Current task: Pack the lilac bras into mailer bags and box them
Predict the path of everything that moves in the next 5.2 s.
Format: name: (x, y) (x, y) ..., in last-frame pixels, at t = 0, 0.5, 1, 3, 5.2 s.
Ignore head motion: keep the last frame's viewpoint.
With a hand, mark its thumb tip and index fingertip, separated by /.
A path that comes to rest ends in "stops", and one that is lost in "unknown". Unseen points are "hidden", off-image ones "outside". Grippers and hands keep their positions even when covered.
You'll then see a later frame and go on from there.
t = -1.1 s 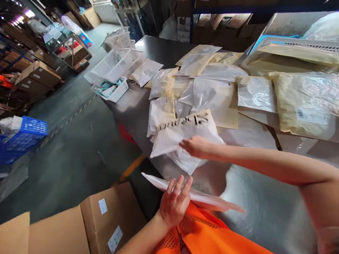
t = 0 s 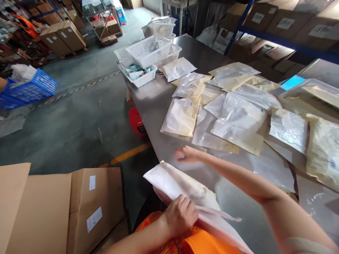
mailer bag with black lettering: (185, 190) (184, 188) (211, 210) hidden hidden
small white and cream mailer bag: (181, 117) (177, 124) (193, 181) hidden hidden
left hand: (195, 209)/(194, 212) (183, 197)/(184, 200) (193, 205)/(195, 206) unknown
right hand: (179, 162)/(176, 156) (191, 138)/(187, 137) (228, 170)/(222, 157) unknown

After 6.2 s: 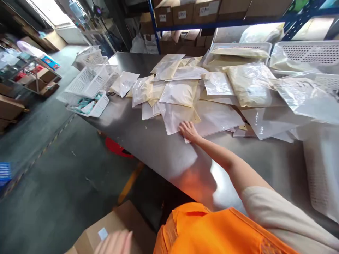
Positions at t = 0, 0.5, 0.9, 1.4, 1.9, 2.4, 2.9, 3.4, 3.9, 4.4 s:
flat frosted mailer bag: (179, 116) (174, 142) (201, 166) (197, 168) hidden hidden hidden hidden hidden hidden
wide frosted mailer bag: (216, 119) (216, 119) (211, 117) (204, 134) (199, 161) (203, 169) (204, 169) hidden hidden hidden
glossy white and cream mailer bag: (179, 93) (179, 93) (179, 93) (179, 93) (181, 95) (185, 127) (188, 141) (199, 171) hidden hidden
small shiny white mailer bag: (218, 83) (218, 83) (218, 83) (218, 83) (218, 83) (218, 83) (218, 83) (219, 83) (197, 165) (199, 168)
left hand: (152, 209)/(155, 210) (165, 142)/(167, 142) (189, 171)/(195, 168) (194, 170)/(192, 177) (188, 171)/(191, 179) (198, 179)/(199, 180) (192, 177)/(194, 177) (193, 179)/(201, 177) (195, 172)/(201, 174) (193, 177)/(201, 175)
right hand: (183, 131)/(179, 128) (198, 158)/(192, 159) (222, 127)/(216, 128) (198, 131)/(200, 130) (188, 102)/(188, 106) (176, 147)/(179, 138) (187, 151)/(190, 150) (228, 94)/(224, 90) unknown

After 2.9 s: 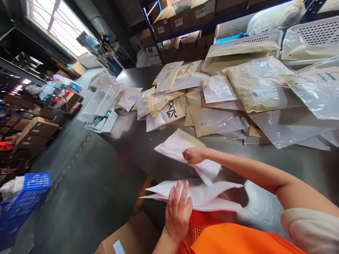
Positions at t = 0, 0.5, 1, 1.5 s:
glossy white and cream mailer bag: (188, 154) (197, 191) hidden hidden
small shiny white mailer bag: (219, 90) (214, 90) (196, 183) (199, 186)
left hand: (187, 201)/(190, 200) (189, 202)/(197, 199) (191, 194)/(198, 195) (189, 199)/(199, 196)
right hand: (186, 167)/(189, 165) (221, 103)/(218, 99) unknown

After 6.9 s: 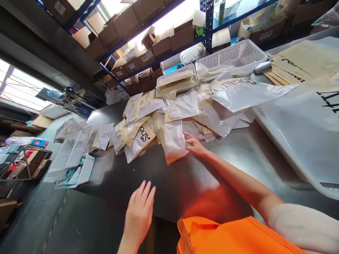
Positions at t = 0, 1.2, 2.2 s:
frosted mailer bag with label: (174, 140) (175, 193) (182, 210)
white mailer bag with black lettering: (182, 107) (169, 153) (176, 196)
left hand: (149, 198)/(156, 188) (176, 195)/(181, 195) (182, 210)/(187, 217)
right hand: (185, 147)/(187, 148) (200, 178)/(206, 173) unknown

